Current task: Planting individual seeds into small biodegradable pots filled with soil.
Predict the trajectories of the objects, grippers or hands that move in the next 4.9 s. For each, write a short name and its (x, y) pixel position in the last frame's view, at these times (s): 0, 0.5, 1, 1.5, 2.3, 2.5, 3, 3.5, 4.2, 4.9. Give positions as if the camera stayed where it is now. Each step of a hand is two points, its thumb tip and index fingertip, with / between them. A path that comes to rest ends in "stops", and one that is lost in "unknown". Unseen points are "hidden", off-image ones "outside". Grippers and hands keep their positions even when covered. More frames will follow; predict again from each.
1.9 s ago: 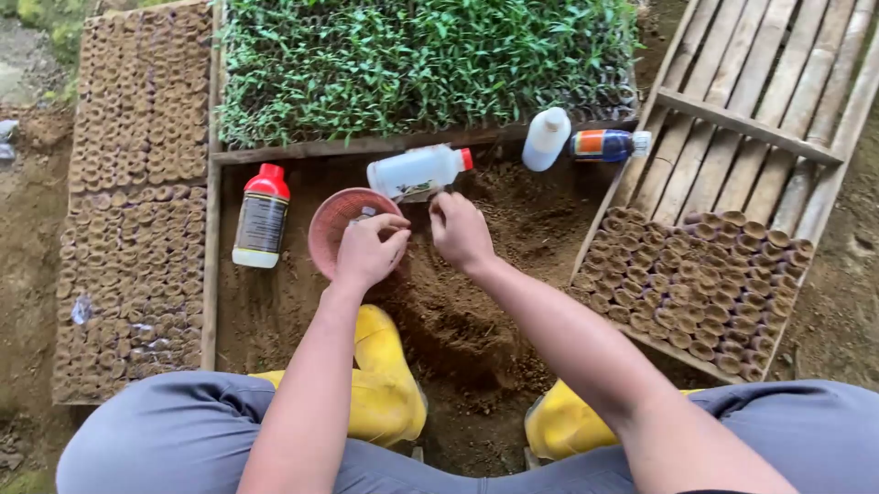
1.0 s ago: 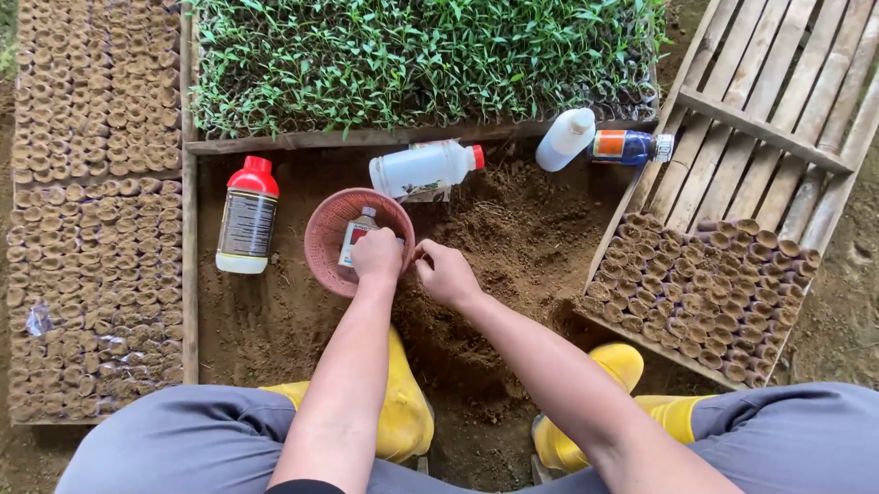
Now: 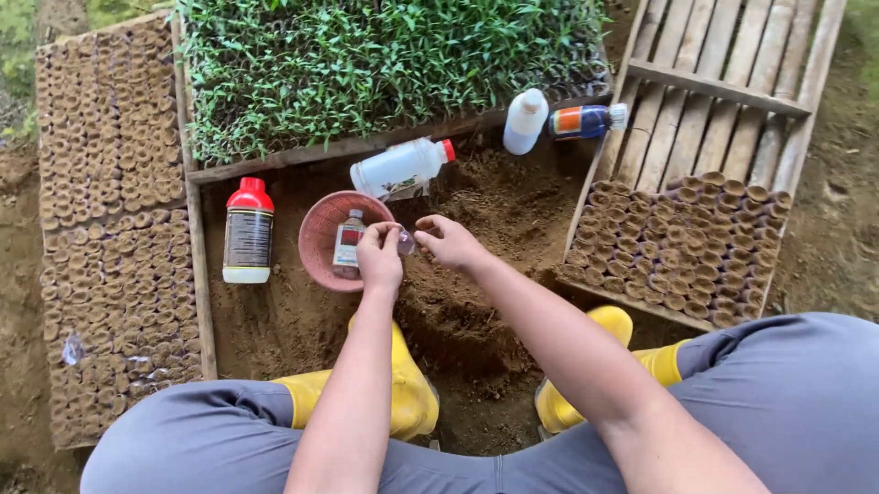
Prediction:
small clear plastic seedling bag: (404, 242) (462, 257) (460, 260) (457, 266) (454, 251) (458, 253) (462, 253) (462, 253) (459, 245) (457, 256)
left hand: (395, 230)/(397, 226) (447, 255)/(451, 253) (464, 257)/(462, 259) (458, 257)/(461, 257) (454, 256)/(445, 248) (458, 256)/(451, 249) (464, 257)/(456, 259) (462, 252)/(459, 256) (458, 255)/(458, 251) (457, 283)/(461, 261)
right hand: (416, 236)/(416, 226) (450, 272)/(459, 257) (452, 277)/(455, 260) (460, 258)/(457, 265) (461, 263)/(461, 259) (460, 263)/(462, 257) (462, 264)/(459, 259) (462, 260)/(458, 256) (470, 283)/(491, 269) (478, 275)/(473, 264)

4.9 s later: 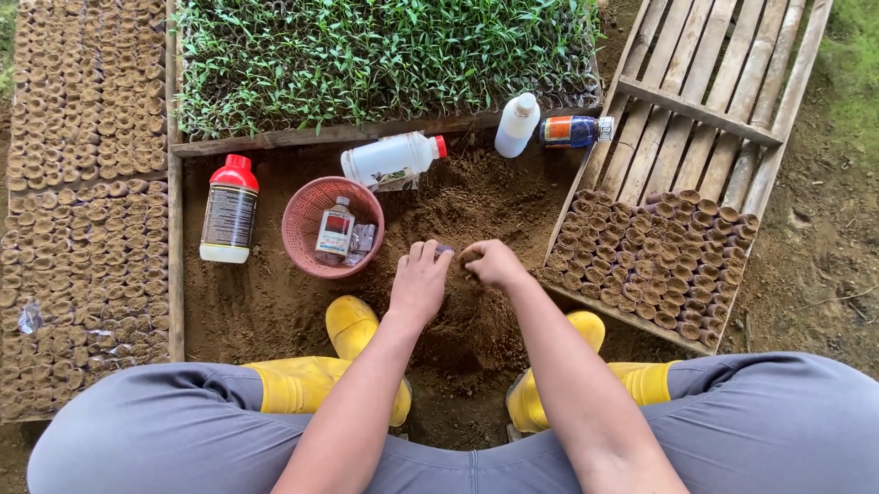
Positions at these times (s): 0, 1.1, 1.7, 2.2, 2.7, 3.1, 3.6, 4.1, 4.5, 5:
left hand: (441, 277)/(447, 255) (444, 288)/(452, 267) (455, 272)/(467, 266) (403, 232)/(447, 232) (406, 229)/(453, 242) (412, 231)/(453, 243) (415, 228)/(455, 242) (405, 226)/(444, 238) stops
right hand: (463, 271)/(458, 259) (457, 246)/(451, 234) (469, 253)/(459, 246) (436, 256)/(428, 246) (441, 256)/(446, 247) (445, 266)/(452, 253) (445, 257)/(451, 248) (441, 252)/(437, 250) (437, 266)/(436, 265) (477, 202)/(494, 181)

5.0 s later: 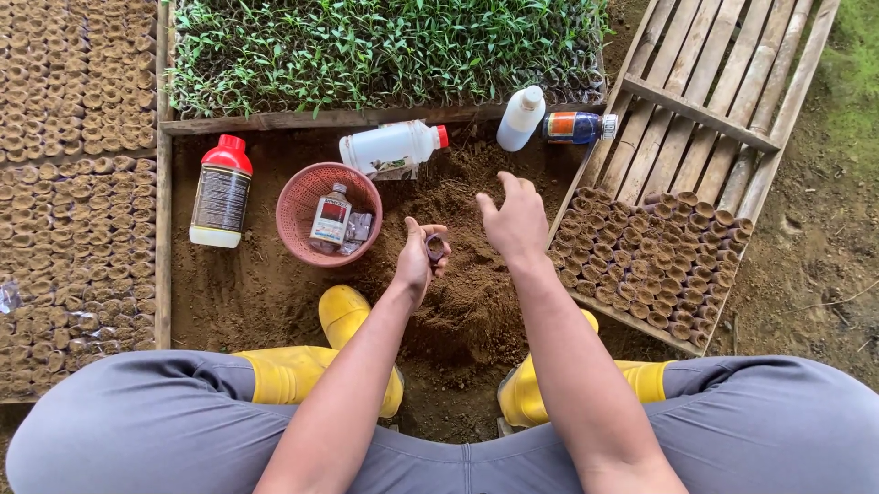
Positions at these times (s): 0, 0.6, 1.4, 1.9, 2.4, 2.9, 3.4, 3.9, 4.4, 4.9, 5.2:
right hand: (481, 197)/(499, 177) (442, 240)/(449, 239) (438, 246)/(435, 227) (461, 204)/(447, 197) (447, 277)/(452, 250) (455, 268)/(456, 270) (456, 268)/(451, 251) (451, 279)/(451, 273) (460, 250)/(453, 247) (446, 256)/(435, 257) (444, 251)/(436, 252)

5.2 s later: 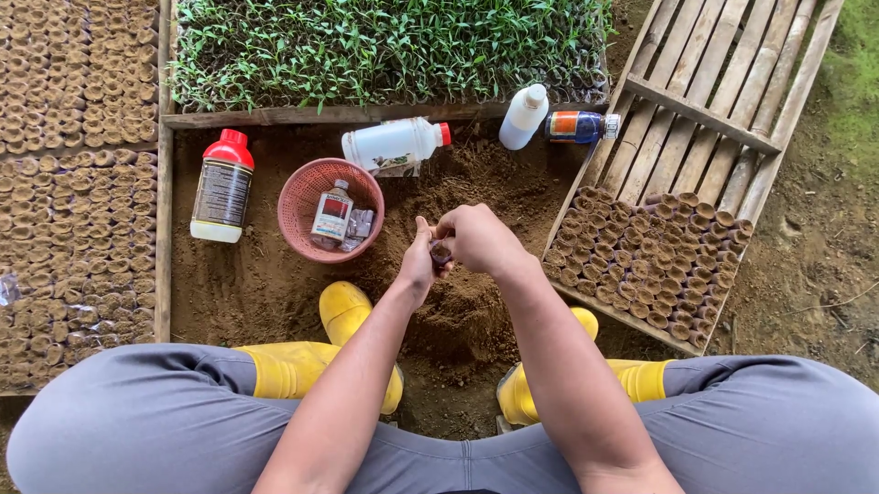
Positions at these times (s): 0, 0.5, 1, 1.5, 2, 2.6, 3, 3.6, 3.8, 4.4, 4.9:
small clear plastic seedling bag: (439, 252) (445, 252) (452, 249) (440, 241) (435, 234) (436, 236) (436, 238) (442, 244) stops
left hand: (416, 216)/(447, 235) (419, 215)/(456, 235) (487, 274)/(470, 226) (467, 246)/(454, 224) (464, 244)/(448, 222) (406, 207)/(442, 222) (405, 208)/(444, 225) (415, 210)/(449, 231) (418, 211)/(450, 232) (417, 209)/(452, 231) (425, 211)/(463, 234)
right hand: (446, 247)/(439, 248) (439, 256)/(458, 239) (449, 250)/(462, 239) (477, 215)/(461, 221) (444, 296)/(444, 279) (461, 237)/(458, 240) (462, 228)/(458, 233) (459, 236)/(445, 248) (457, 236)/(445, 248) (445, 239)/(451, 230) (444, 251)/(461, 236)

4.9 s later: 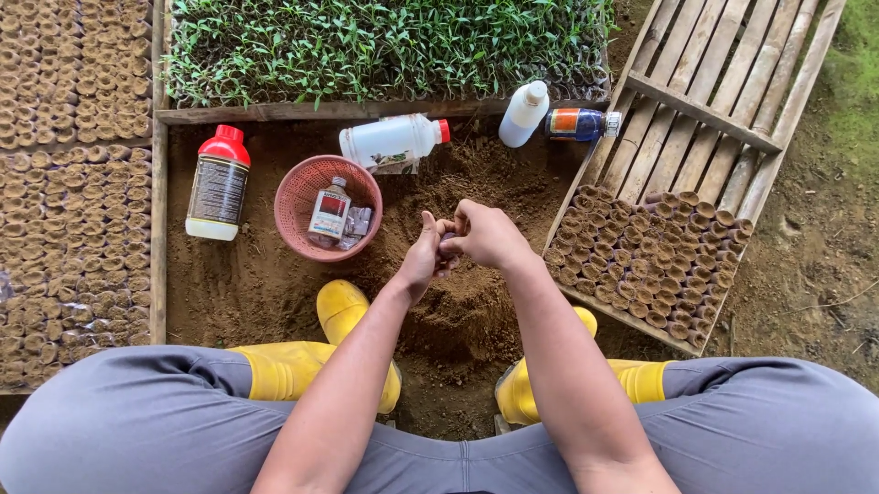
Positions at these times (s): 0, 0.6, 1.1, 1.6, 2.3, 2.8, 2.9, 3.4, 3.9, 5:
small clear plastic seedling bag: (446, 244) (451, 247) (452, 243) (444, 239) (439, 233) (436, 231) (435, 231) stops
left hand: (424, 210)/(462, 234) (445, 214)/(457, 226) (475, 259)/(471, 234) (464, 242)/(462, 226) (447, 226)/(454, 214) (450, 234)/(448, 215) (446, 231)/(448, 214) (434, 214)/(443, 212) (428, 210)/(441, 214) (417, 208)/(442, 215)
right hand: (443, 251)/(460, 236) (446, 252)/(461, 235) (448, 247)/(466, 235) (477, 214)/(469, 221) (444, 287)/(445, 280) (450, 252)/(452, 250) (454, 244)/(456, 246) (451, 250)/(449, 259) (449, 247)/(456, 267) (434, 278)/(438, 266)

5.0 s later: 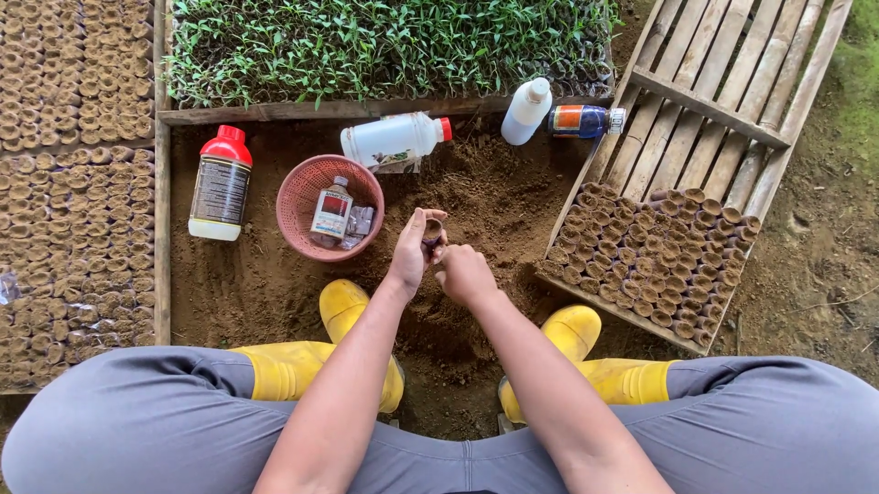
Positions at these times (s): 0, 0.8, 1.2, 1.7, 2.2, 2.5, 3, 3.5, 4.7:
left hand: (418, 207)/(444, 214) (403, 209)/(439, 224) (414, 212)/(452, 229) (418, 212)/(455, 229) (435, 212)/(456, 228) (438, 219)/(452, 226) (419, 209)/(450, 229) (418, 210)/(452, 227) (440, 216)/(455, 225)
right hand: (437, 276)/(440, 265) (454, 250)/(448, 244) (451, 237)/(439, 233) (452, 234)/(440, 232) (453, 246)/(456, 243) (463, 220)/(450, 217) (455, 234)/(436, 234) (463, 238)/(440, 245) (457, 212)/(458, 218)

